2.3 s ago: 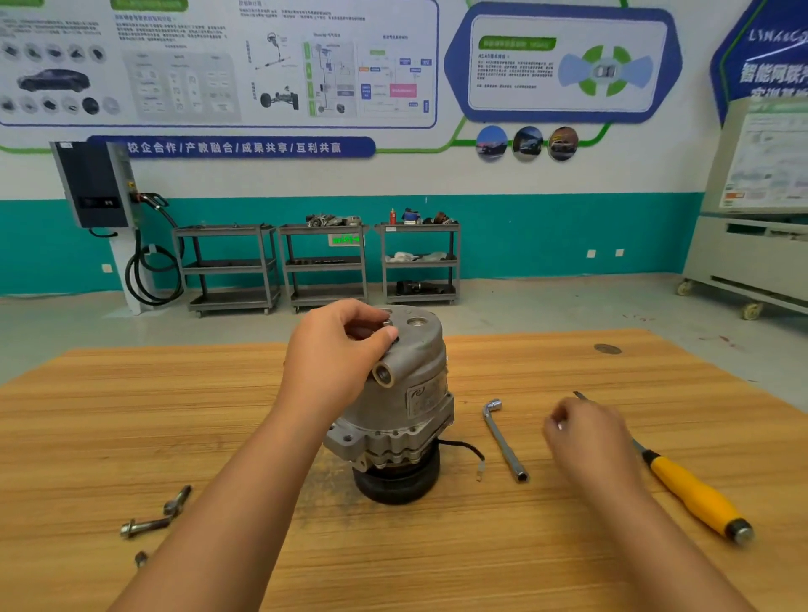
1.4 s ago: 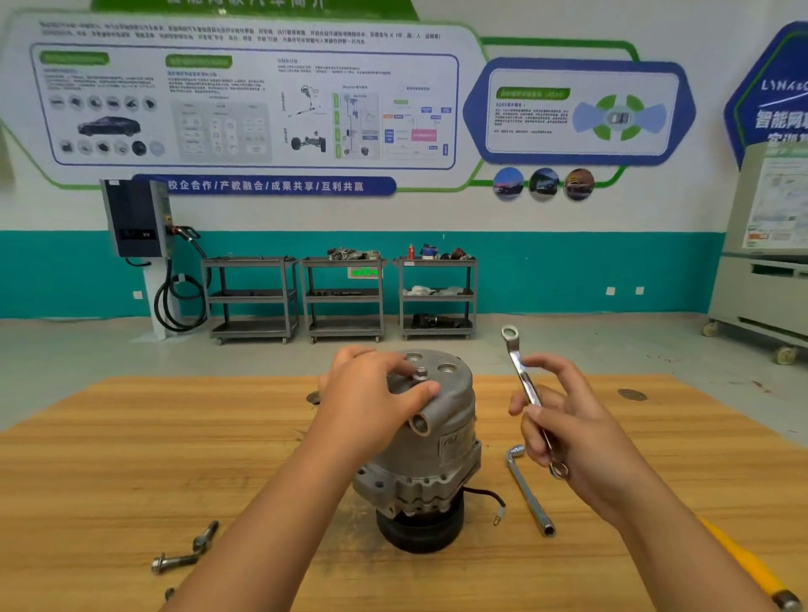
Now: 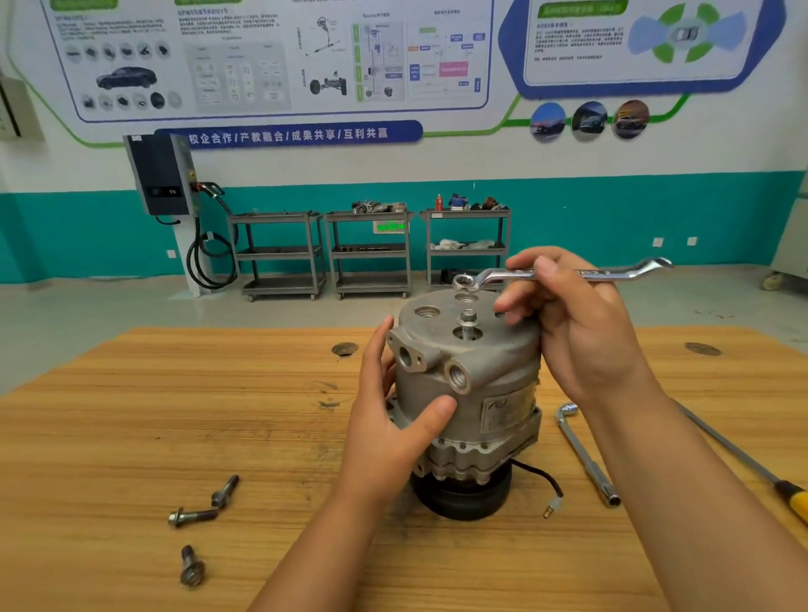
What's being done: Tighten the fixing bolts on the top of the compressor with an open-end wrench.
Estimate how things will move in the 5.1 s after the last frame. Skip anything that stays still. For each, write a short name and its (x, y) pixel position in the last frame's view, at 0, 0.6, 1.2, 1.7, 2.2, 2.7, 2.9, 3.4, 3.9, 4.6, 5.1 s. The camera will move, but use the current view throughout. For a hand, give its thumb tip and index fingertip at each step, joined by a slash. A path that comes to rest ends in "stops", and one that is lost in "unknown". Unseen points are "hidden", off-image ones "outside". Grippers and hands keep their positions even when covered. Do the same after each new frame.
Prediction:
chrome offset ring wrench: (564, 274) (568, 284) (591, 309) (551, 369) (564, 362) (600, 334) (628, 278) (578, 263) (575, 274) (571, 330) (651, 266)
steel flange bolt: (468, 321) (470, 324) (471, 324) (482, 326) (499, 318) (502, 314) (493, 310) (493, 310) (505, 315) stops
left hand: (454, 401)/(403, 315) (454, 399)/(410, 324) (456, 399)/(407, 324) (475, 411)/(399, 319) (441, 387)/(383, 328) (491, 434)/(404, 328) (477, 428)/(402, 332) (460, 415)/(397, 332) (476, 424)/(409, 332) (496, 431)/(407, 328) (489, 431)/(413, 327)
right hand: (532, 254)/(510, 262) (536, 259)/(507, 286) (538, 277)/(505, 297) (509, 306)/(490, 323) (530, 302)/(510, 320) (549, 284)/(520, 297) (587, 237)/(564, 257) (548, 242)/(542, 244) (547, 259)/(541, 262) (504, 288)/(519, 308) (581, 243)/(571, 248)

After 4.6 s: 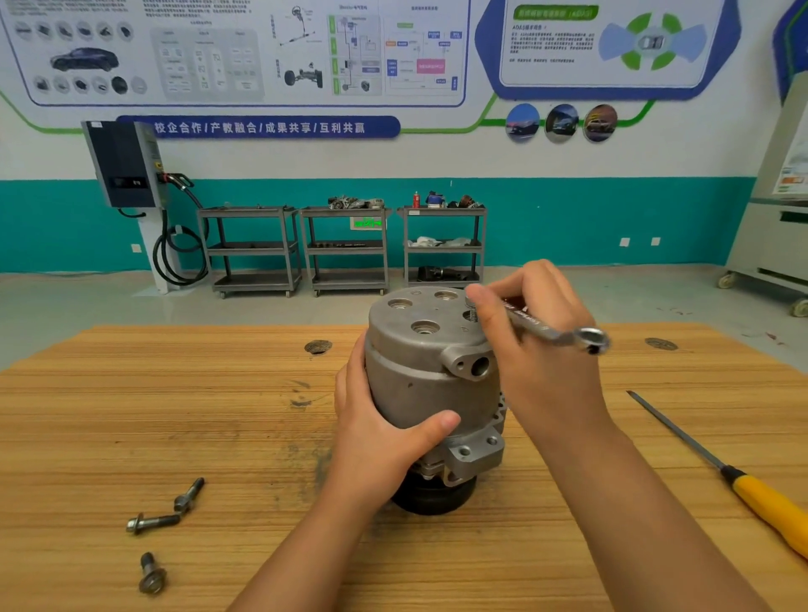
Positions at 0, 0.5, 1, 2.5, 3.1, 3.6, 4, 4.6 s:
chrome offset ring wrench: (533, 326) (607, 264) (567, 263) (580, 263) (528, 256) (561, 285) (550, 334) (606, 284)
left hand: (463, 425)/(376, 325) (456, 425)/(382, 324) (456, 427)/(387, 325) (453, 425)/(383, 325) (451, 427)/(388, 328) (443, 425)/(387, 334) stops
right hand: (470, 285)/(484, 305) (542, 242)/(534, 246) (504, 276)/(511, 250) (507, 265)/(502, 237) (510, 243)/(509, 241) (554, 265)/(529, 279) (511, 299)/(498, 303) (558, 266)/(539, 253)

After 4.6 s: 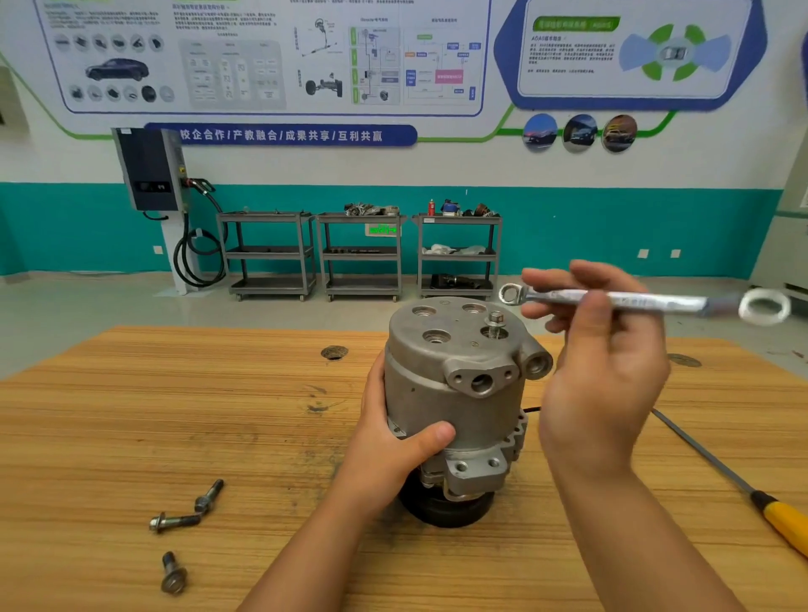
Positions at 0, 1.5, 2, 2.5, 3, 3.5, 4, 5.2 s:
chrome offset ring wrench: (638, 302) (505, 365) (466, 337) (583, 266) (548, 283) (603, 316) (499, 364) (565, 280)
right hand: (587, 281)/(568, 267) (476, 340)/(481, 316) (471, 309)/(467, 301) (584, 249)/(582, 250) (549, 269)/(543, 266) (593, 298)/(579, 297) (478, 331)/(464, 323) (571, 264)/(559, 242)

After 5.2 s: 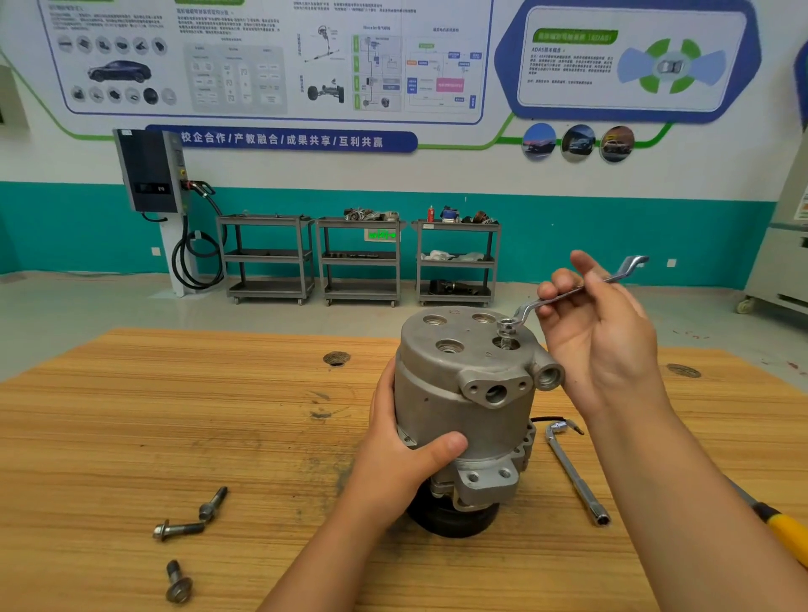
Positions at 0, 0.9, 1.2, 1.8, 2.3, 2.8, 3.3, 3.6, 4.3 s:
chrome offset ring wrench: (573, 291) (605, 321) (543, 361) (448, 349) (602, 272) (563, 297) (607, 349) (470, 366) (456, 362)
right hand: (579, 276)/(568, 254) (628, 302)/(604, 303) (508, 339)/(494, 325) (473, 327)/(455, 314) (614, 252)/(581, 245) (569, 282)/(553, 275) (581, 333)/(562, 317) (455, 353)/(462, 331) (453, 334)/(453, 317)

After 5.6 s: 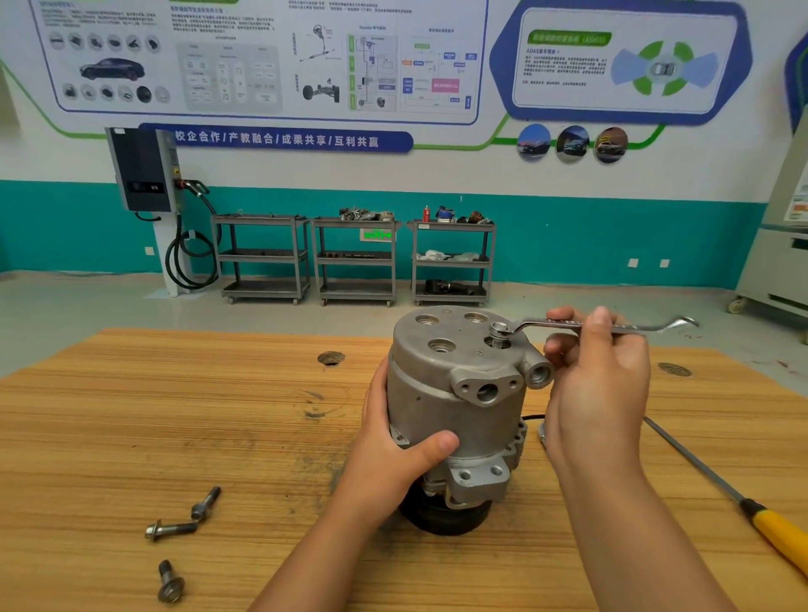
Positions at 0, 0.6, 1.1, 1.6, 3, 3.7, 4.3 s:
chrome offset ring wrench: (591, 327) (455, 362) (432, 341) (582, 273) (546, 298) (530, 293) (596, 333)
right hand: (604, 308)/(590, 313) (456, 351)/(455, 331) (447, 308)/(441, 299) (584, 257)/(566, 265) (544, 282)/(534, 286) (526, 279)/(523, 279) (588, 315)/(588, 319)

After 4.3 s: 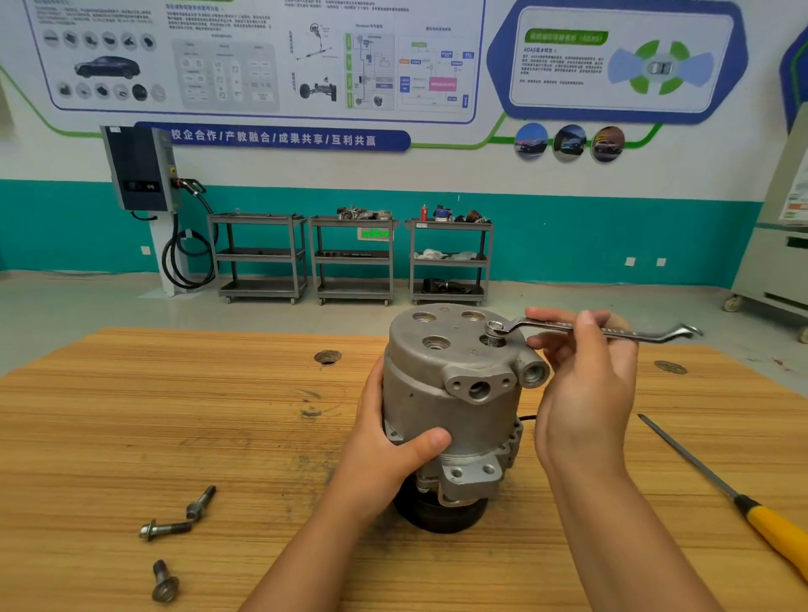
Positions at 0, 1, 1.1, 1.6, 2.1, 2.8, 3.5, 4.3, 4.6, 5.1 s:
chrome offset ring wrench: (591, 331) (461, 365) (457, 364) (389, 353) (351, 333) (571, 281) (561, 319) (492, 380) (525, 385) (586, 314)
left hand: (453, 439)/(402, 345) (497, 532)/(372, 398) (495, 510)/(369, 398) (452, 499)/(372, 381) (445, 476)/(376, 384) (477, 498)/(369, 376) (480, 502)/(394, 390) (477, 498)/(388, 396) (476, 496)/(397, 403) (473, 498)/(400, 421)
right hand: (583, 312)/(582, 317) (449, 334)/(459, 351) (450, 332)/(459, 352) (413, 342)/(420, 353) (409, 320)/(383, 342) (570, 265)/(567, 269) (568, 305)/(553, 309) (464, 345)/(461, 331) (495, 346)/(492, 330) (580, 304)/(568, 302)

